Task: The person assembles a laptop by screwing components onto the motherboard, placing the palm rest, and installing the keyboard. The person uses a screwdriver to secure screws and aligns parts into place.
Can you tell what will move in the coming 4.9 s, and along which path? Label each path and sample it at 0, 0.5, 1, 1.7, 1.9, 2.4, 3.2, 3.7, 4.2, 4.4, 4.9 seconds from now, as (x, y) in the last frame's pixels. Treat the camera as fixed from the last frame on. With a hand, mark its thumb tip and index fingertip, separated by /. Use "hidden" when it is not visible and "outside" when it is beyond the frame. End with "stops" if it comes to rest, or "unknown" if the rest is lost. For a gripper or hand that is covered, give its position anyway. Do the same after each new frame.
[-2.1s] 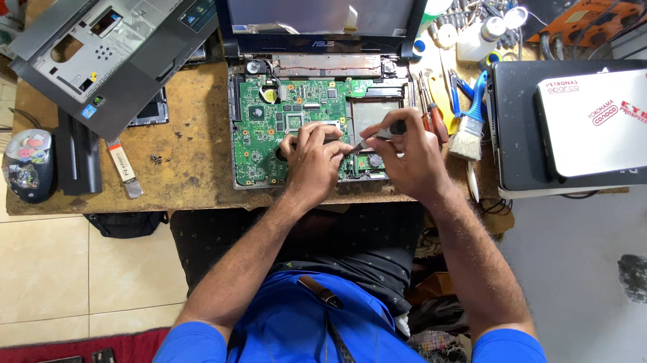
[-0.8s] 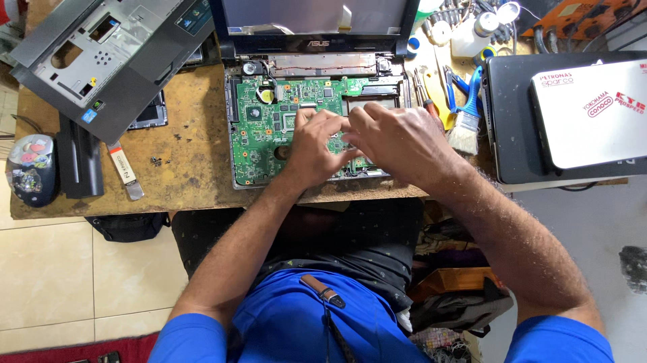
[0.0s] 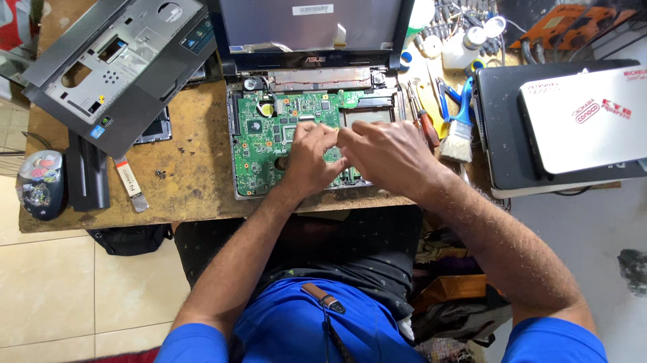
black and silver precision screwdriver: hidden hidden hidden (345, 157) (343, 160) (340, 159) (344, 159) (373, 141) (399, 153) (404, 155) (402, 160)
left hand: (353, 155)/(343, 148) (357, 158)/(348, 153) (358, 163)/(347, 145) (308, 143)/(309, 133) (230, 148)/(230, 144) (181, 155)/(179, 148) (253, 145)/(252, 149) (334, 159)/(333, 156) (345, 165)/(345, 163) (349, 161)/(351, 164) (355, 172)/(352, 169)
right hand: (353, 149)/(347, 144) (363, 146)/(347, 140) (354, 150)/(348, 138) (353, 145)/(351, 138) (349, 151)/(351, 136) (348, 144)/(349, 136) (355, 157)/(348, 147) (370, 149)/(367, 131) (398, 156)/(417, 145) (405, 156)/(425, 145) (392, 165)/(405, 155)

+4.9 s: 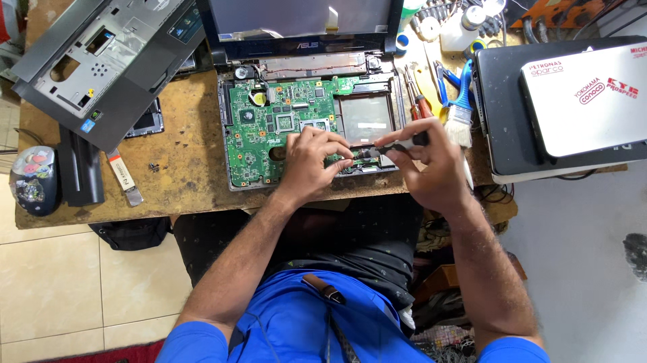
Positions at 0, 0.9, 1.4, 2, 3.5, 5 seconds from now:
black and silver precision screwdriver: (396, 144) (374, 140) (379, 145) (371, 152) (364, 142) (369, 140)
left hand: (351, 158)/(348, 156) (339, 159)/(352, 160) (340, 158)/(351, 160) (340, 157)/(352, 159) (239, 154)/(241, 153) (178, 145)/(179, 138)
right hand: (387, 150)/(400, 138) (364, 153)/(364, 137) (353, 148)/(378, 136) (358, 157)/(366, 140) (366, 141)/(367, 136) (368, 145)/(363, 131)

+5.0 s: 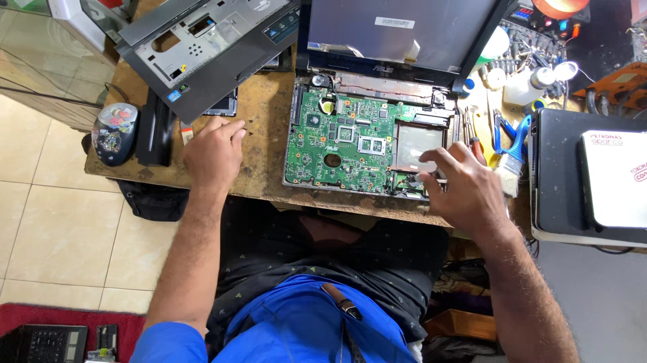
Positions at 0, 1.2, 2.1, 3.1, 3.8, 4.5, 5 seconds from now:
black and silver precision screwdriver: (426, 167) (415, 169) (467, 171) (478, 184) (462, 184) (449, 180) hidden
left hand: (243, 132)/(245, 126) (391, 161)/(383, 167) (404, 176)/(401, 174) (406, 177)/(410, 165) (402, 173)/(407, 169) (438, 189)/(444, 179) (435, 187)/(431, 178)
right hand: (424, 172)/(422, 158) (423, 166)/(424, 166) (461, 172)/(492, 158) (460, 182)/(483, 173) (449, 185)/(458, 174) (437, 182)/(453, 153) (438, 175)/(441, 161)

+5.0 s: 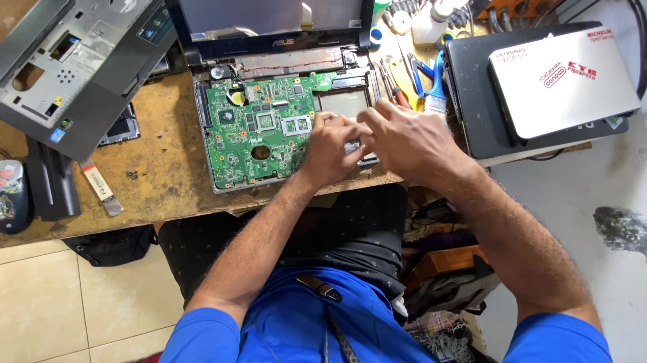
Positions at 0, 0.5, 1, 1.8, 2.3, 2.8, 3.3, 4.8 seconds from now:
black and silver precision screwdriver: hidden hidden hidden (376, 136) (382, 138) (380, 140) (385, 141) (446, 134)
left hand: (370, 148)/(364, 140) (375, 146)/(369, 141) (378, 147)/(375, 140) (230, 149)/(227, 150) (231, 148)/(229, 151) (229, 148)/(229, 151) (169, 152)/(156, 147) (372, 144)/(366, 141)
right hand: (364, 137)/(364, 122) (373, 144)/(362, 119) (372, 140)/(365, 118) (374, 137)/(379, 131) (373, 134)/(376, 128) (370, 147)/(364, 121) (386, 149)/(367, 116) (446, 133)/(482, 117)

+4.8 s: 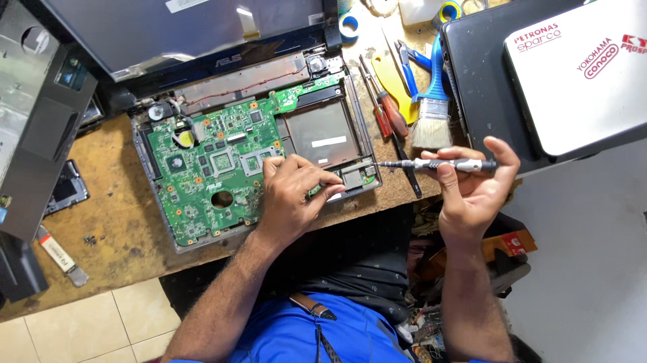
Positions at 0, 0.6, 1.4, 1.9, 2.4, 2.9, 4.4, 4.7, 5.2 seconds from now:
black and silver precision screwdriver: (441, 164) (407, 179) (396, 180) (399, 131) (322, 56) (306, 53) hidden hidden (292, 58)
tiny screw: (373, 163) (347, 181) (345, 178) (337, 135) hidden hidden hidden hidden hidden
left hand: (346, 187)/(339, 183) (349, 185)/(343, 184) (346, 181)/(342, 178) (292, 162)/(280, 135) (308, 132)/(292, 103) (307, 134)/(286, 103) (297, 80)/(298, 69) (299, 72)/(300, 71) (300, 68)/(297, 61)
right hand: (441, 164)/(489, 140) (403, 180)/(438, 169) (390, 187)/(415, 180) (386, 134)/(417, 115) (303, 64)/(303, 48) (292, 62)/(294, 51) (277, 75)/(277, 50) (307, 61)/(277, 50) (298, 66)/(277, 43)

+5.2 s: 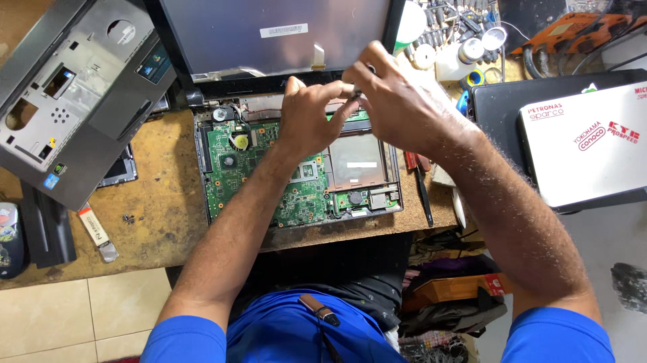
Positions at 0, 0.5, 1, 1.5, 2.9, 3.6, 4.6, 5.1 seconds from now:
black and silver precision screwdriver: (359, 94) (356, 100) (358, 103) (354, 105) (413, 93) (385, 114) (402, 143) (429, 118)
left hand: (359, 102)/(355, 95) (359, 103)/(356, 101) (359, 109)/(356, 97) (248, 155)/(252, 144) (223, 173)/(224, 170) (218, 170)/(219, 167) (161, 179)/(164, 179) (354, 145)/(340, 146)
right hand: (361, 100)/(350, 80) (354, 103)/(346, 93) (349, 106)/(350, 89) (368, 100)/(345, 80) (403, 108)/(401, 104) (386, 123)/(382, 110) (399, 140)/(425, 104) (434, 117)/(469, 92)

